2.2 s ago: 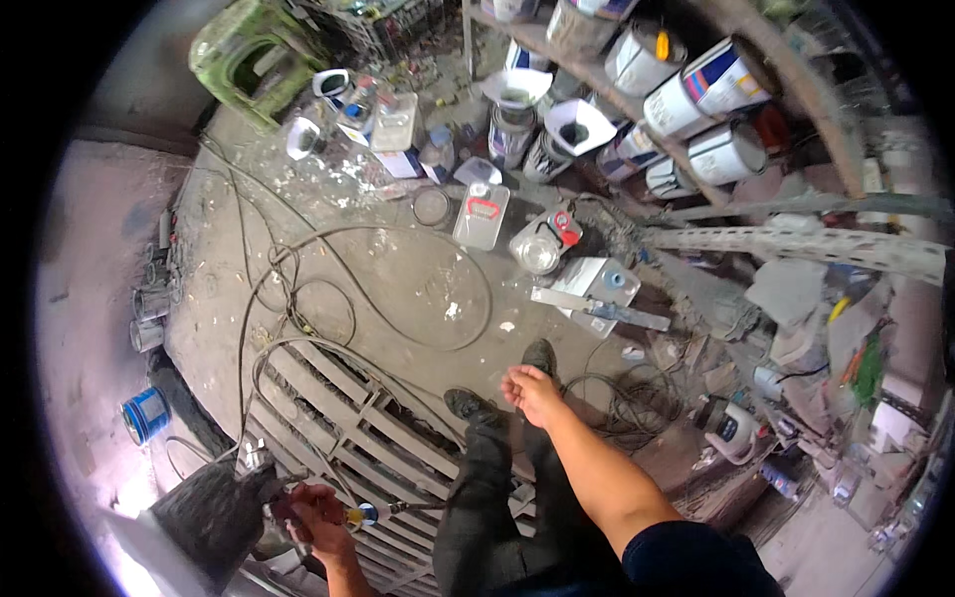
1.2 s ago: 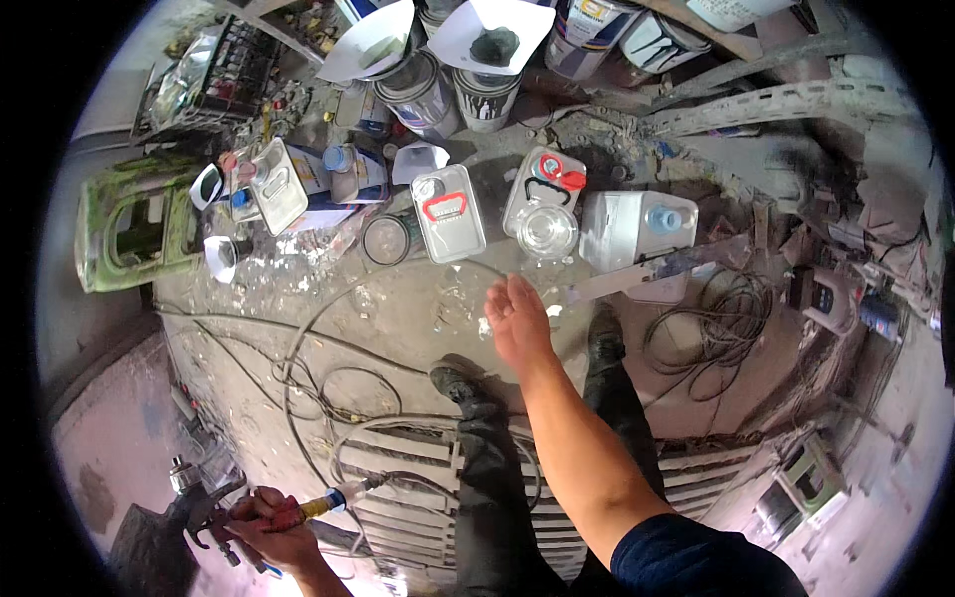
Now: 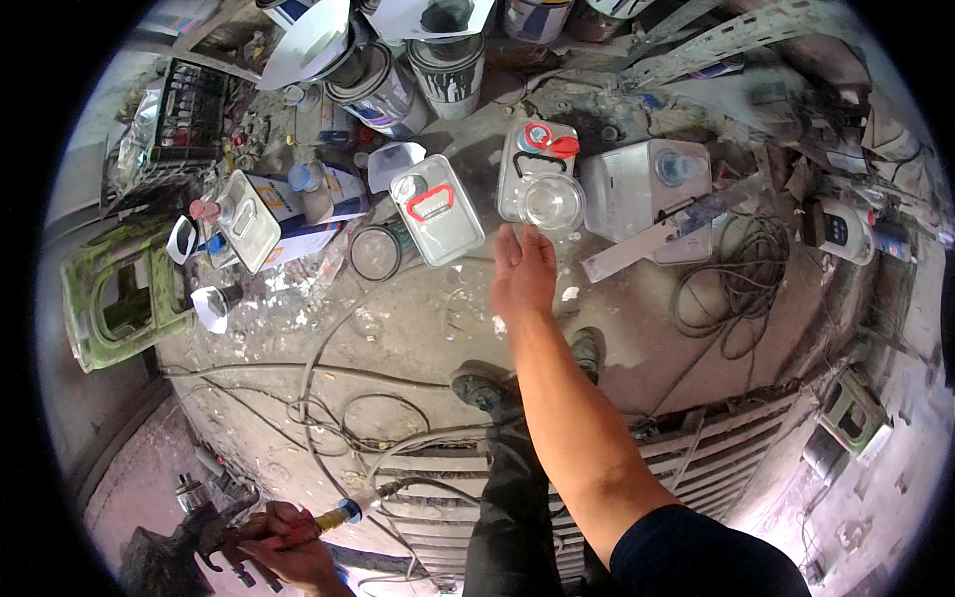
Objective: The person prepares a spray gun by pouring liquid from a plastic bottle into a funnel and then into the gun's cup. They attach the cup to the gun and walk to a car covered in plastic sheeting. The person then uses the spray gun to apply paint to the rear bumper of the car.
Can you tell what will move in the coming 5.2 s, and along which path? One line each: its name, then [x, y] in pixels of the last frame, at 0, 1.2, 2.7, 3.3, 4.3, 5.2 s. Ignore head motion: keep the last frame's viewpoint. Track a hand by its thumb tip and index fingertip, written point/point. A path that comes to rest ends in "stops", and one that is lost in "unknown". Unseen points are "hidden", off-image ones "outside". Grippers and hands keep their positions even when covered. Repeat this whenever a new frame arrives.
paint spray gun: [191, 549] [287, 534] [398, 577] outside outside outside
white paper funnel: hidden outside [288, 509] [214, 585] outside outside
clear plastic cup: [551, 204] [472, 195] hidden hidden hidden hidden
left hand: [241, 540]/[262, 530] [333, 544]/[356, 537] [431, 594]/[426, 575] outside outside outside
right hand: [534, 232]/[529, 232] [510, 283]/[513, 280] unknown

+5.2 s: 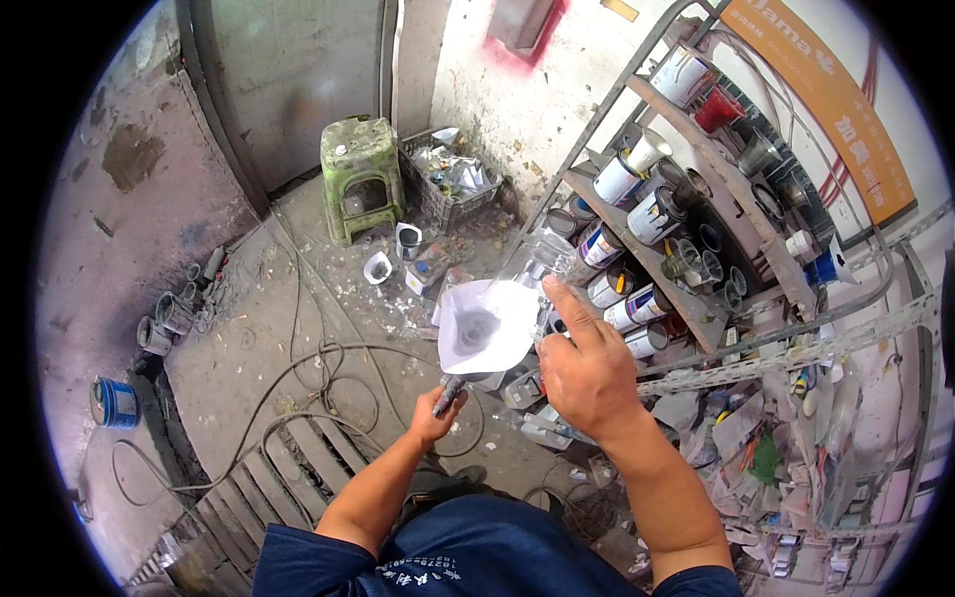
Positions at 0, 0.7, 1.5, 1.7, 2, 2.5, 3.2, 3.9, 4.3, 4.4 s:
paint spray gun: [449, 393] [448, 386] [446, 391] [439, 403] [410, 424] [378, 388] [407, 388] [428, 385] [440, 383] [439, 383]
white paper funnel: [485, 325] [485, 319] [479, 329] [463, 347] [408, 376] [331, 374] [357, 380] [442, 392] [489, 350] [486, 360]
clear plastic cup: [540, 269] [536, 256] [546, 262] [541, 285] [540, 309] [494, 365] [493, 350] [493, 350] hidden hidden
left hand: [457, 399]/[455, 402] [458, 392]/[455, 394] [455, 394]/[458, 392] [451, 399]/[449, 401] [425, 411]/[422, 418] [396, 405]/[396, 414] [409, 405]/[404, 411] [432, 411]/[433, 408] [436, 402]/[437, 396] [435, 402]/[436, 396]
right hand: [552, 347]/[561, 351] [549, 343]/[558, 347] [549, 335]/[560, 336] [552, 332]/[557, 336] [546, 347]/[542, 352] [496, 385]/[493, 385] [491, 390]/[485, 389] [478, 375]/[477, 366] [503, 365]/[506, 360] [500, 374]/[502, 367]

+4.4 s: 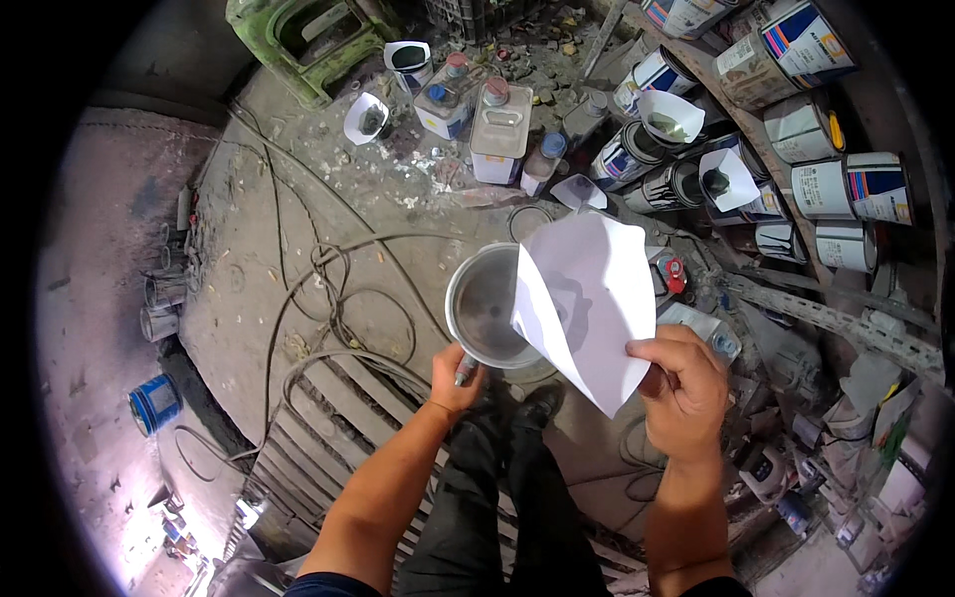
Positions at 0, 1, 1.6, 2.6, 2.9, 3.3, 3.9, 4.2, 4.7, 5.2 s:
paint spray gun: [486, 316] [362, 429] [231, 541] [174, 547] [182, 539] [188, 546] [171, 533] [162, 522] [168, 505] [147, 523]
white paper funnel: [586, 303] [603, 262] hidden hidden hidden hidden hidden hidden hidden hidden
round paint-stained lid: hidden hidden [134, 409] [134, 409] [134, 409] [134, 409] [134, 409] [133, 408] [119, 462] hidden
left hand: [481, 358]/[483, 346] [385, 456]/[387, 451] [259, 562]/[266, 561] [166, 534]/[171, 533] [173, 529]/[176, 528] [176, 530]/[174, 530] [165, 511]/[166, 505] [155, 500]/[161, 495] [155, 490]/[154, 487] [135, 510]/[141, 507]
right hand: [631, 366]/[638, 346] [587, 460]/[586, 456] [519, 351]/[511, 350] [97, 308]/[101, 296] [113, 328]/[115, 314] [114, 355]/[117, 349] [141, 404]/[134, 409] [136, 401]/[133, 407] [117, 461]/[120, 454] unknown

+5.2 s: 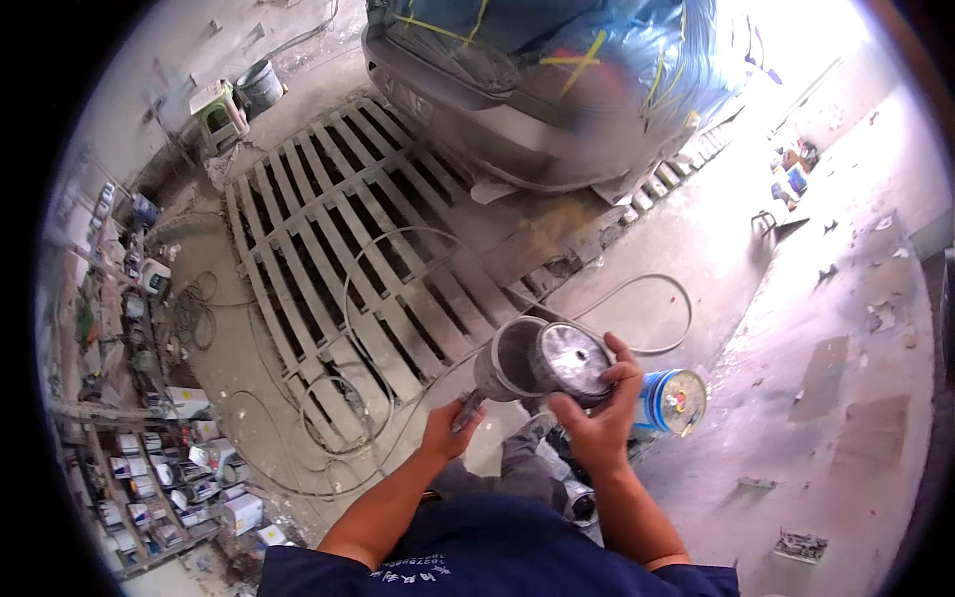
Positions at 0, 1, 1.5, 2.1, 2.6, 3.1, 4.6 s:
paint spray gun: [498, 373] [514, 388] [534, 387] [546, 393] [553, 395] [554, 403] [430, 383]
round paint-stained lid: [573, 363] [541, 408] [567, 423] [570, 433] [595, 417] [593, 433] [340, 433]
left hand: [482, 412]/[476, 409] [480, 430]/[472, 424] [490, 430]/[484, 420] [500, 444]/[498, 431] [502, 441]/[495, 428] [501, 441]/[495, 431] [413, 434]/[409, 421]
right hand: [553, 397]/[606, 371] [538, 443]/[563, 356] [572, 448]/[574, 370] [573, 457]/[568, 387] [569, 441]/[610, 367] [561, 441]/[609, 378] [386, 454]/[324, 358]

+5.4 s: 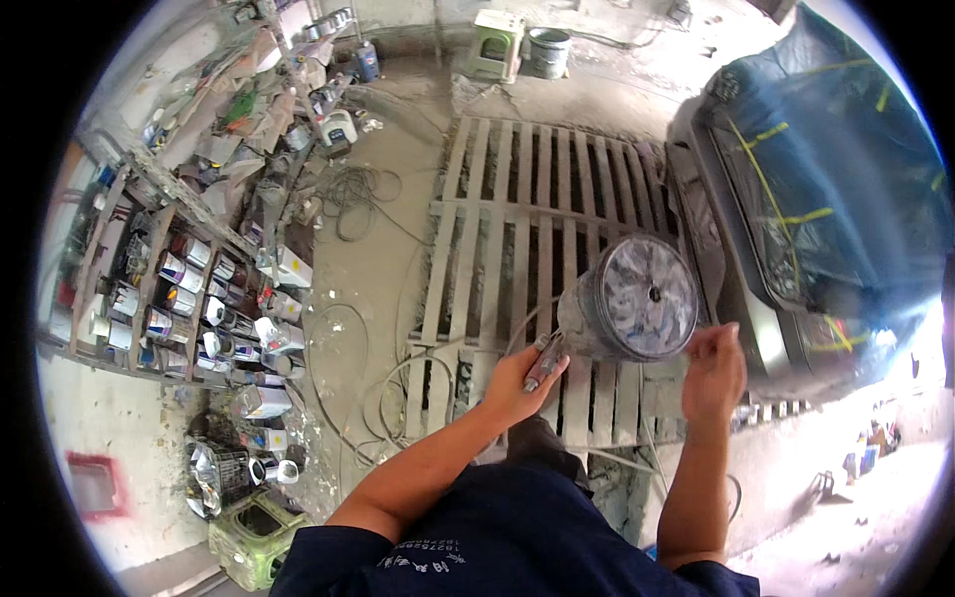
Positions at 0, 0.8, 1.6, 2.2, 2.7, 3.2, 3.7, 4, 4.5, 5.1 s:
paint spray gun: [585, 321] [606, 98] [607, 110] [617, 72] [595, 36] [612, 36] [613, 54] [605, 72] [545, 59] [524, 42]
round paint-stained lid: [649, 296] [659, 74] [629, 94] [636, 55] [605, 21] [627, 23] [629, 48] [626, 74] [563, 60] [538, 40]
left hand: [562, 366]/[551, 358] [597, 128]/[575, 127] [495, 140]/[502, 139] [545, 78]/[543, 79] [582, 39]/[578, 38] [590, 34]/[591, 33] [596, 42]/[597, 42] [574, 48]/[576, 49] [514, 34]/[516, 35] [496, 24]/[499, 25]
right hand: [734, 333]/[706, 328] [544, 153]/[555, 141] [579, 130]/[581, 140] [594, 84]/[598, 91] [563, 55]/[572, 49] [581, 50]/[586, 48] [596, 59]/[597, 64] [575, 65]/[576, 69] [518, 49]/[518, 54] [503, 35]/[503, 39]

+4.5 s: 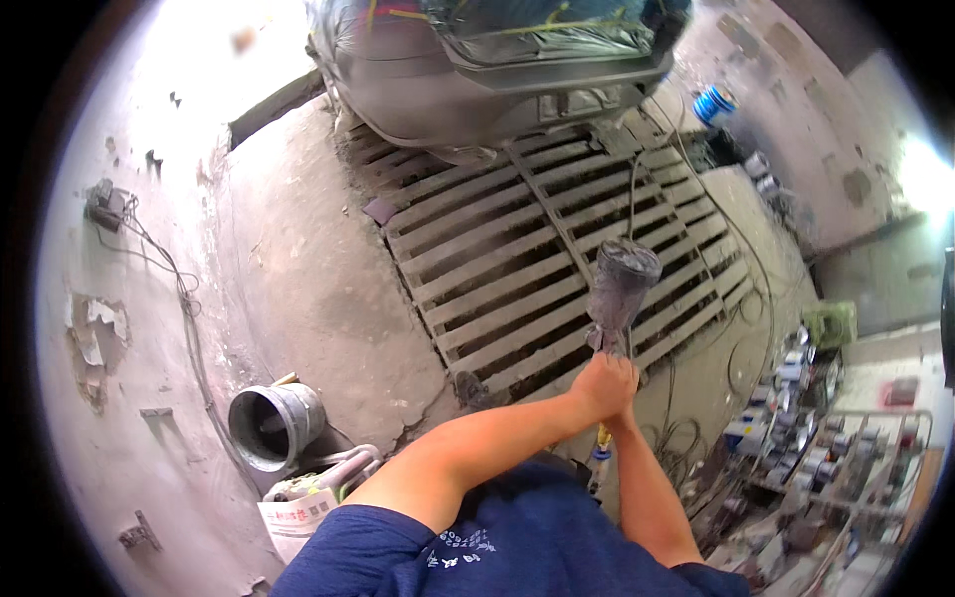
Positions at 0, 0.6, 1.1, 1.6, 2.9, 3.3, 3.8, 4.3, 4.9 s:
paint spray gun: [615, 301] [607, 361] [591, 374] [580, 388] [578, 375] [588, 346] [508, 290] [427, 217] [372, 227]
round paint-stained lid: [630, 258] [635, 318] [626, 330] [615, 341] [614, 331] [630, 295] [556, 256] [453, 191] [398, 219]
left hand: [622, 385]/[619, 380] [599, 451]/[596, 446] [576, 478]/[571, 468] [547, 454]/[548, 440] [536, 448]/[533, 435] [391, 426]/[392, 416] [307, 405]/[317, 388] [293, 339]/[295, 333] [272, 250]/[278, 252]
right hand: [602, 370]/[600, 366] [576, 431]/[573, 427] [560, 443]/[556, 439] [545, 454]/[542, 451] [540, 446]/[537, 445] [551, 417]/[550, 411] [473, 345]/[470, 339] [402, 262]/[404, 261] [334, 245]/[339, 253]

